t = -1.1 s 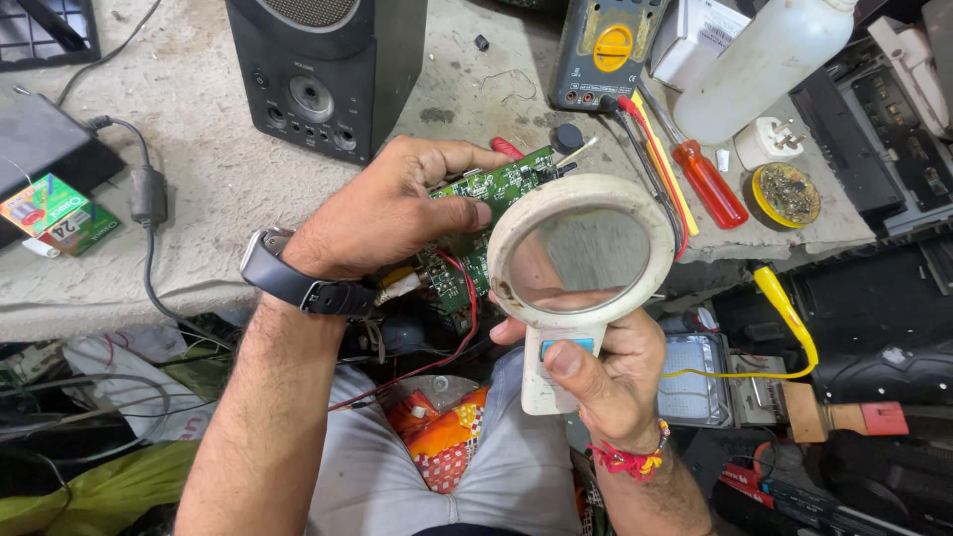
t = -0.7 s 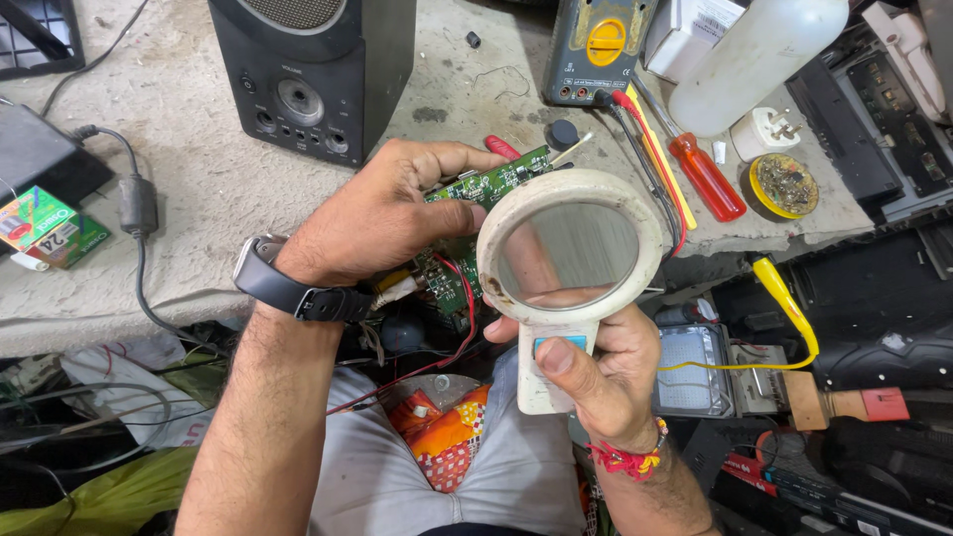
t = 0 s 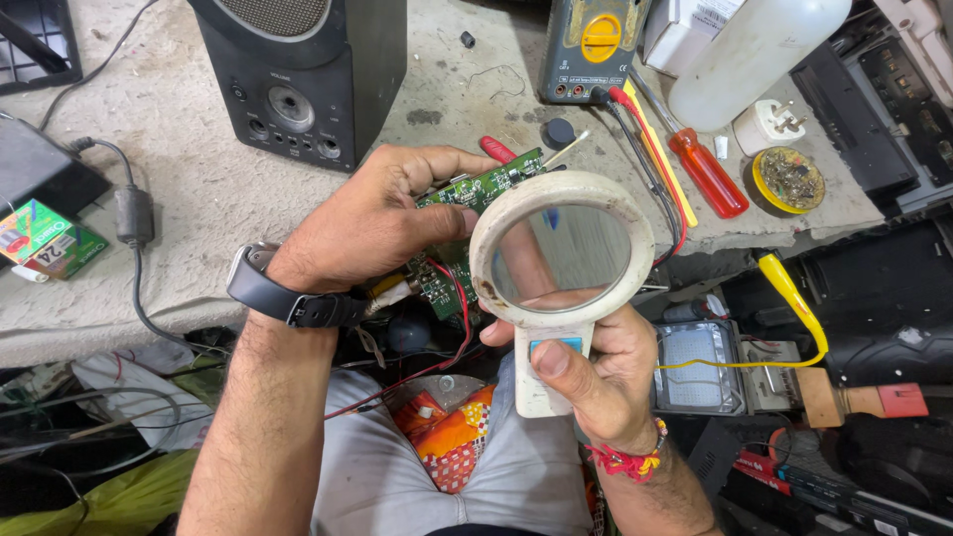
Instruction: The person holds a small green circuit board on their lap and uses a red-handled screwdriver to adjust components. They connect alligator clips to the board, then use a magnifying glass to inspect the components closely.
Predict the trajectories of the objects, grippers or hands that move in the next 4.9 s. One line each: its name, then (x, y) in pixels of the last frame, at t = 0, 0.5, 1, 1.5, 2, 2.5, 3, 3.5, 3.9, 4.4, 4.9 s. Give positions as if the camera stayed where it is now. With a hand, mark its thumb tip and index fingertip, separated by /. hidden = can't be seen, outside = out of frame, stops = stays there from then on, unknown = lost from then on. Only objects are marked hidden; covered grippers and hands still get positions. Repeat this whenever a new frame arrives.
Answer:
left hand: (474, 226)/(508, 179) (469, 226)/(509, 178) (466, 226)/(506, 181) stops

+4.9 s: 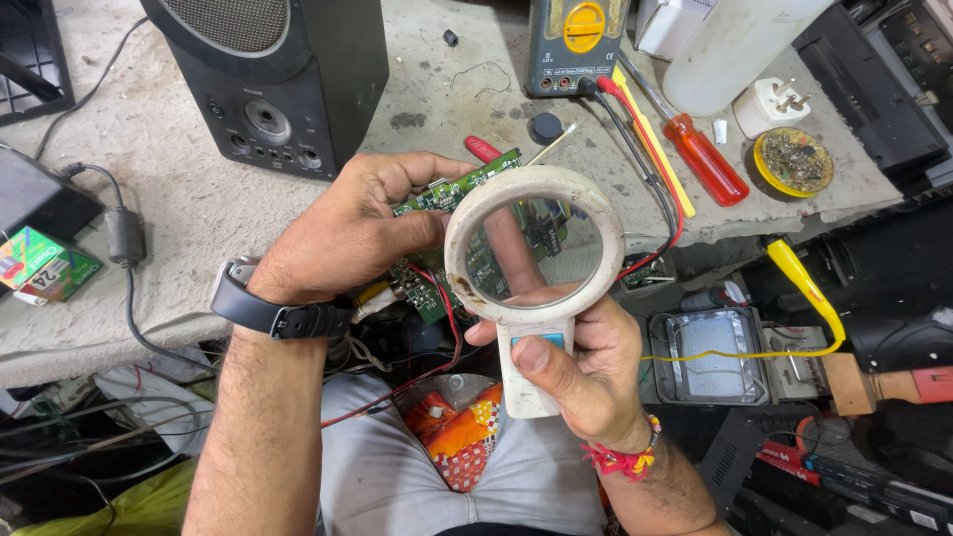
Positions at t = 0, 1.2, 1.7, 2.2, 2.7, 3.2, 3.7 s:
white magnifying glass: (535, 281) (540, 281) (539, 278) (537, 284) (598, 61) (377, 28) (409, 58)
right hand: (526, 348)/(504, 308) (529, 346)/(509, 303) (528, 344)/(508, 302) (533, 344)/(511, 295) (619, 104)/(620, 64) (420, 11)/(447, 16) unknown

